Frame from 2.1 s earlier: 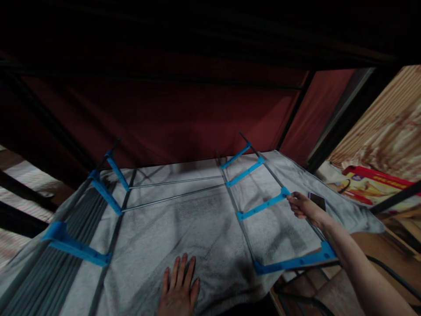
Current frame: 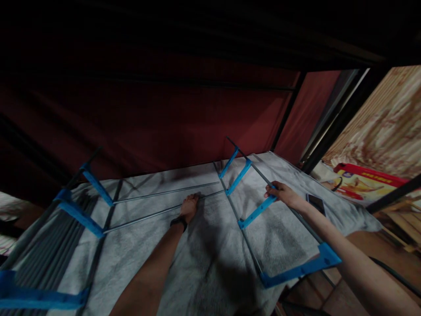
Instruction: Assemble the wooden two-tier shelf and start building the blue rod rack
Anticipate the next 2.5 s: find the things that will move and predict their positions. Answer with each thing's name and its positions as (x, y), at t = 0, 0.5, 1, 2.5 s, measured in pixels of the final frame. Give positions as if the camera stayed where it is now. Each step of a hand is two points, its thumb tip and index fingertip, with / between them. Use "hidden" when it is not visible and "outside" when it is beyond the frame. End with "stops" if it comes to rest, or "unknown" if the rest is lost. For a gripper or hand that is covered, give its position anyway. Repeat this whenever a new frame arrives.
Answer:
rack side frame with blue brackets: (251, 197) (244, 191) (244, 192) (242, 196)
right hand: (264, 189)/(268, 191) (253, 182)/(256, 183) (254, 184)/(257, 185) (253, 191)/(255, 192)

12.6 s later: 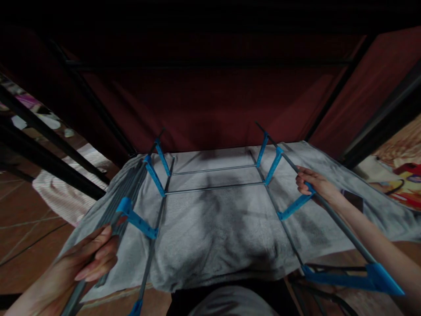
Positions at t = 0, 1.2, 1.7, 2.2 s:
right hand: (296, 177)/(296, 171) (318, 205)/(316, 200) (308, 235)/(308, 231) (305, 236)/(305, 231)

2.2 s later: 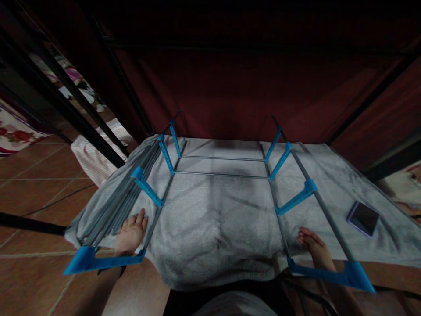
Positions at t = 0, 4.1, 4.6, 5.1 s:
rack side frame with blue brackets: (158, 173) (139, 185) (136, 181) (135, 180)
left hand: (145, 218)/(141, 211) (183, 152)/(183, 155) stops
right hand: (301, 235)/(301, 232) (202, 159)/(203, 159) stops

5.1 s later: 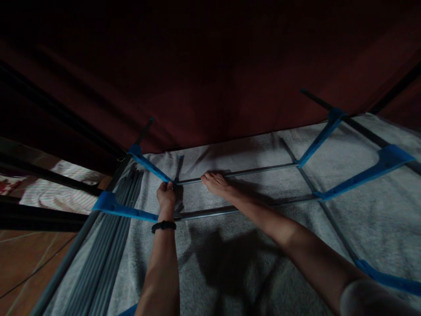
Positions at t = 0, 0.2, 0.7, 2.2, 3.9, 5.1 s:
rack side frame with blue brackets: (380, 211) (380, 211) (380, 211) (380, 211) (392, 210) (394, 207)
rack side frame with blue brackets: (109, 253) (112, 253) (117, 251) (133, 251) (130, 249) (124, 246)
gray metal rod: (236, 173) (237, 173) (237, 173) (233, 184) stops
gray metal rod: (243, 207) (243, 207) (243, 207) (247, 212) (239, 216) (237, 212)
left hand: (172, 182)/(172, 184) (173, 184)/(174, 184) (174, 191)/(175, 183) (170, 226)/(169, 216) (172, 226)/(168, 231) (167, 217)/(165, 220)
right hand: (205, 182)/(203, 182) (201, 184)/(203, 182) (200, 184)/(203, 182) (201, 221)/(204, 217) (328, 205)/(324, 194) (322, 188)/(323, 188)

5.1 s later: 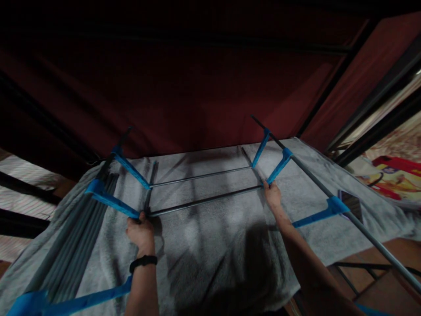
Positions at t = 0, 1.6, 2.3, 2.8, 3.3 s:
rack side frame with blue brackets: (99, 239) (101, 242) (123, 215) stops
left hand: (143, 214)/(142, 218) (150, 222)/(137, 222) (230, 176)/(233, 175) (227, 174)/(232, 173) (226, 176)/(232, 174)
right hand: (266, 183)/(268, 184) (266, 185)/(267, 186) (265, 184)/(264, 186) (261, 185)/(260, 186) (261, 185)/(260, 187)

